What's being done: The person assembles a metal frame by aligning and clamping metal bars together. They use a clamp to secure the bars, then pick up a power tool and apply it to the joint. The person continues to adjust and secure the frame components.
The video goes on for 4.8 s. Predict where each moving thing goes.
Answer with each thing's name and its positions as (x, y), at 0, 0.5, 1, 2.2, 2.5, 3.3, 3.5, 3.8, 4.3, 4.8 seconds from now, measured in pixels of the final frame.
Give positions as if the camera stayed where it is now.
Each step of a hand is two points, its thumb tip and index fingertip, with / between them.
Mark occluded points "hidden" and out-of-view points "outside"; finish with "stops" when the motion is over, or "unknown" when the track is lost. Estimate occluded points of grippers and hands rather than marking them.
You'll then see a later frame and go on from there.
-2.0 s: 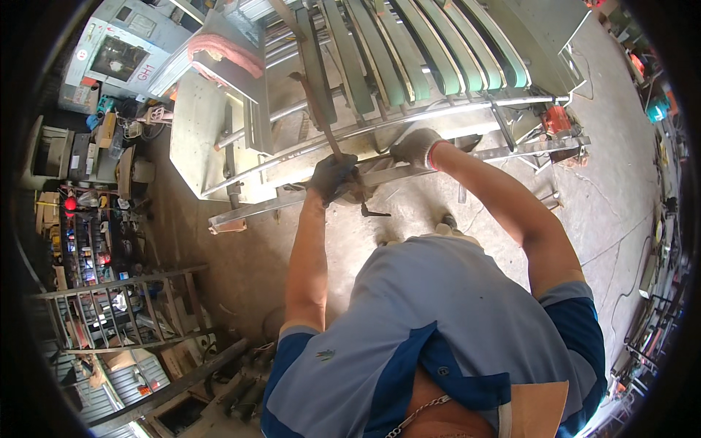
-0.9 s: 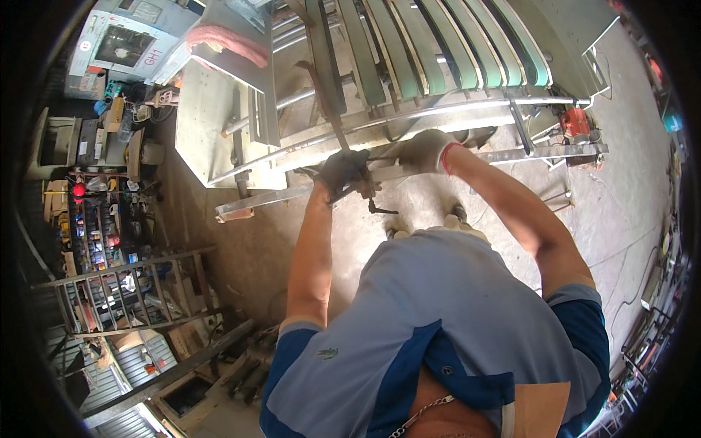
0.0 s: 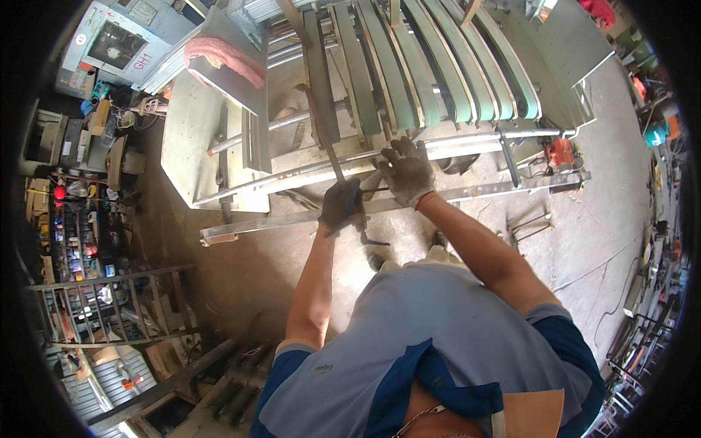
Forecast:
rusty bar clamp: (334, 164) (339, 162) (338, 163) (334, 177) (332, 176) (337, 161) (338, 163) (334, 161) (332, 163) (328, 151)
black hex key: (376, 189) (378, 189) (368, 181) (359, 188) (355, 142) hidden hidden hidden hidden hidden
left hand: (357, 182)/(357, 194) (360, 181)/(363, 194) (358, 187)/(360, 201) (371, 238)/(355, 228) (365, 230)/(354, 224) (329, 147)/(340, 138) (328, 165)/(335, 144) (333, 153)/(337, 153) (325, 136)/(326, 138) (344, 161)/(331, 160)
right hand: (383, 164)/(386, 154) (386, 160)/(386, 150) (365, 159)/(363, 148) (377, 185)/(366, 181) (357, 159)/(359, 164) (338, 169)/(336, 172) (336, 175)/(330, 177) (334, 178)/(324, 180) (336, 188)/(331, 182) (346, 180)/(339, 178)

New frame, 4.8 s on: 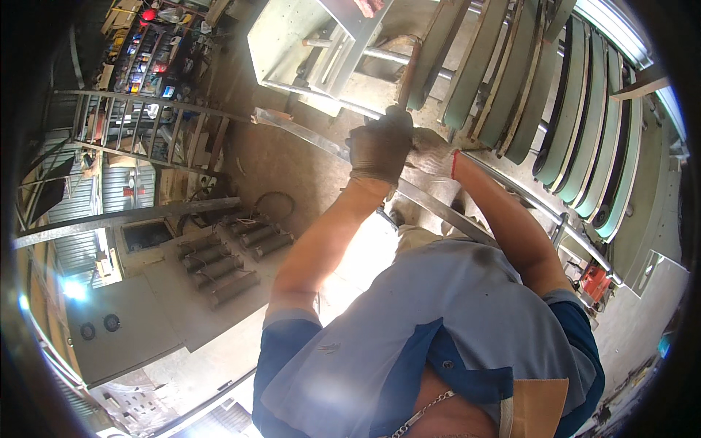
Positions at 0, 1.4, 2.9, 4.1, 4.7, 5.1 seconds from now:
rusty bar clamp: (399, 115) (396, 133) (392, 131) (393, 135) (396, 141) (420, 164)
black hex key: hidden (408, 117) (406, 175) (412, 176) (455, 232) (478, 267)
left hand: (404, 136)/(394, 127) (342, 207)/(349, 207) (394, 219)/(387, 207) (381, 209)/(388, 204) (409, 236)/(409, 226) (372, 222)/(365, 206)
right hand: (399, 150)/(395, 143) (388, 136)/(389, 143) (377, 128)/(379, 139) (376, 127)/(376, 133) (376, 159)/(382, 165) (403, 190)/(403, 194)

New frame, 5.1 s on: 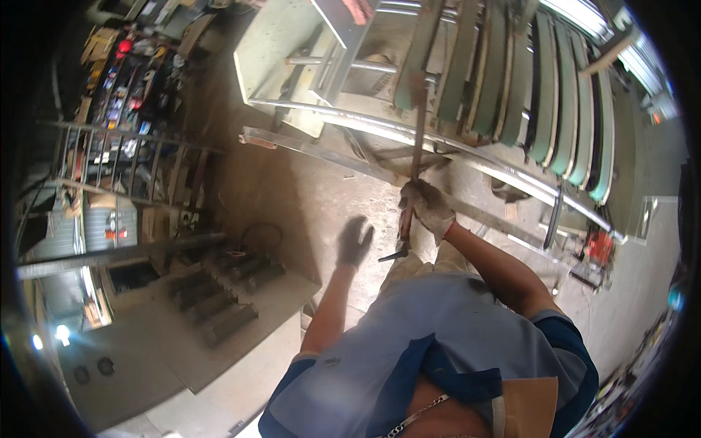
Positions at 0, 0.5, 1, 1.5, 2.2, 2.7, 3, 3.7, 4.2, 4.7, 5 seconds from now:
rusty bar clamp: (416, 164) (523, 283) (534, 347) (501, 327) (515, 328) (555, 323) stops
black hex key: (490, 252) (517, 285) (525, 347) hidden hidden hidden hidden hidden hidden hidden hidden
long square steel bar: (416, 188) (456, 204) (516, 245) (530, 227) (529, 234) (516, 235) (516, 230) (443, 200) (452, 204) (497, 226) (510, 228)
left hand: (374, 231)/(364, 216) (412, 189)/(408, 168) (526, 244)/(517, 220) (502, 199)/(497, 205) (508, 213)/(495, 213) (534, 234)/(512, 227) (538, 243)/(516, 233) (470, 220)/(460, 205) (434, 203)/(428, 196) (428, 197)/(419, 191) (427, 196)/(418, 190)
right hand: (407, 189)/(405, 194) (496, 284)/(492, 280) (513, 346)/(510, 345) (492, 327)/(491, 326) (507, 336)/(499, 338) (575, 306)/(581, 297) (587, 280)/(590, 272) (582, 280)/(592, 272) (583, 277)/(593, 270) (579, 326)/(581, 321) (606, 285)/(606, 279)

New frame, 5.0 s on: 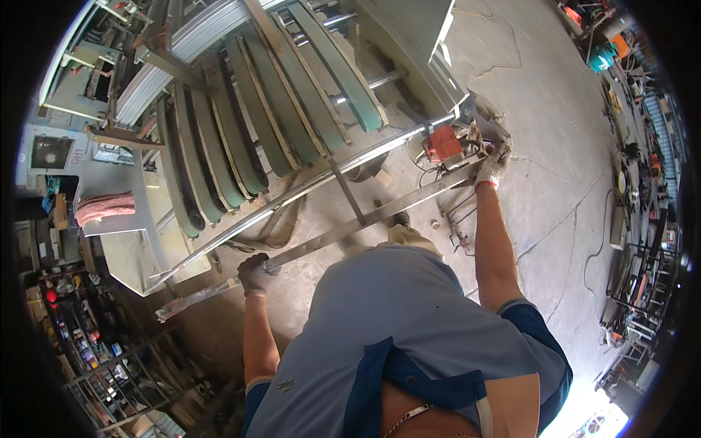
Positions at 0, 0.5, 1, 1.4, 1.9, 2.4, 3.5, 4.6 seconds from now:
long square steel bar: (326, 238) (294, 248) (281, 248) (281, 246) (285, 233) (200, 297) (228, 284) (278, 265)
left hand: (274, 262)/(266, 263) (285, 261)/(277, 258) (289, 258)/(279, 254) (291, 258)/(282, 251) (214, 273)/(201, 270) (169, 295)/(172, 293) (159, 320)/(157, 303) (216, 287)/(210, 284)
right hand: (504, 154)/(502, 148) (489, 134)/(494, 130) (489, 129)/(495, 126) (480, 125)/(490, 120) (484, 119)/(496, 104) (277, 244)/(289, 244) (260, 250)/(271, 256) (292, 247)/(290, 238)

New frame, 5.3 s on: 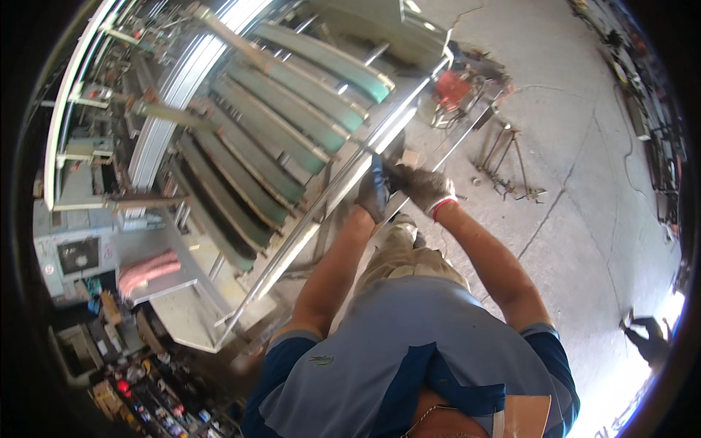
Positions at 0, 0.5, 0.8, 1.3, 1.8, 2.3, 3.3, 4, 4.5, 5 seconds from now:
black hex key: (458, 197) (447, 159) (427, 143) hidden hidden hidden (427, 117) (408, 108) (407, 92) (411, 139)
short dark flat metal arm: (383, 162) (373, 147) (355, 148) (353, 135) (354, 134) (357, 135) (362, 136) stops
long shiny round steel rod: (323, 197) (323, 197) (323, 197) (330, 201) (322, 195) (344, 192) (340, 185) (330, 196) (333, 195) (326, 201)
left hand: (377, 159)/(393, 163) (375, 146)/(389, 148) (372, 166)/(368, 159) (356, 187)/(334, 177) (382, 145)/(367, 142) (377, 152)/(364, 145) (364, 160)/(352, 163) (326, 203)/(318, 204) (335, 195)/(322, 207) (337, 190)/(327, 199)
right hand: (396, 185)/(400, 174) (377, 166)/(386, 158) (365, 160)/(365, 144) (317, 135)/(336, 129) (341, 127)/(344, 120) (352, 144)/(352, 131) (427, 120)/(435, 119) (409, 100)/(405, 109) (412, 93)/(409, 105) (413, 91)/(397, 102)

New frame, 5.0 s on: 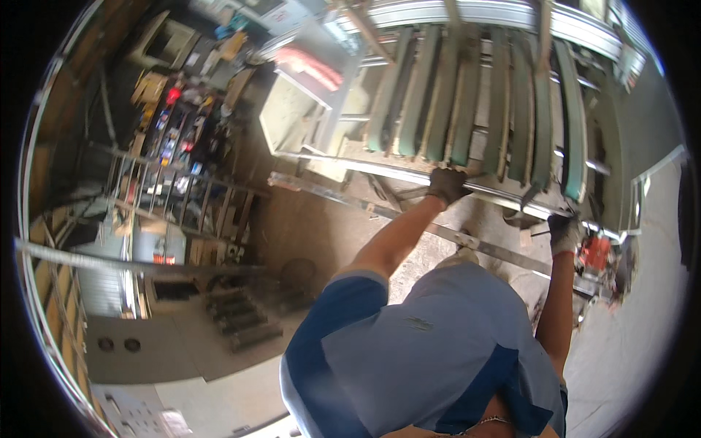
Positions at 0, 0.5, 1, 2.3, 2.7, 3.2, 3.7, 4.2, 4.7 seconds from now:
black hex key: (541, 233) hidden hidden hidden (618, 249) (607, 236) (609, 239) (613, 242) (617, 250)
long shiny round steel rod: (455, 183) (474, 189) (485, 190) (481, 192) (538, 206) (532, 205) (524, 203) (525, 207) (532, 208)
left hand: (473, 191)/(460, 186) (462, 190)/(454, 185) (458, 186)/(447, 183) (475, 195)/(469, 179) (532, 247)/(536, 229) (563, 222)/(548, 215) (556, 221)/(546, 217) (564, 223)/(551, 220) (572, 223)/(557, 223)
right hand: (581, 214)/(566, 204) (577, 205)/(564, 206) (581, 205)/(563, 196) (600, 267)/(600, 259) (620, 259)/(617, 250) (608, 249)/(606, 243) (605, 256)/(607, 248) (610, 255)/(611, 252) (610, 264)/(609, 268)

